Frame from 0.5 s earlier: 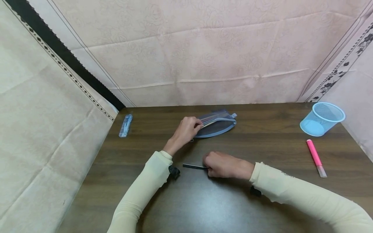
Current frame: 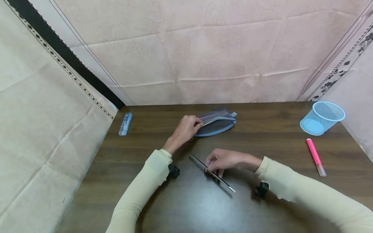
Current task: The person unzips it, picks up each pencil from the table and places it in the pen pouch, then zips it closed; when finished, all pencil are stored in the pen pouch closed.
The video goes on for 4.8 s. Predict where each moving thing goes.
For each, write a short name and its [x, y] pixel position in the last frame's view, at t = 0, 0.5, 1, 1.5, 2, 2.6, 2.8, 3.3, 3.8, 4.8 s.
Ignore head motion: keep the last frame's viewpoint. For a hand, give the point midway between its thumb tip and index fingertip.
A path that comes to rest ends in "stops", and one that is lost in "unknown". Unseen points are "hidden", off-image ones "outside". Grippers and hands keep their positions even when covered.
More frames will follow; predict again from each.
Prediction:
black pencil: [213, 173] [221, 147] [216, 131] [207, 126] hidden hidden hidden hidden hidden hidden
left hand: [202, 124] [202, 124] [201, 124] [201, 124] [202, 124] [198, 127] [189, 129] [188, 135] [189, 137] [191, 138]
right hand: [208, 172] [215, 142] [217, 125] [212, 122] [210, 122] [197, 146] [194, 150] [186, 146] [185, 149] [194, 136]

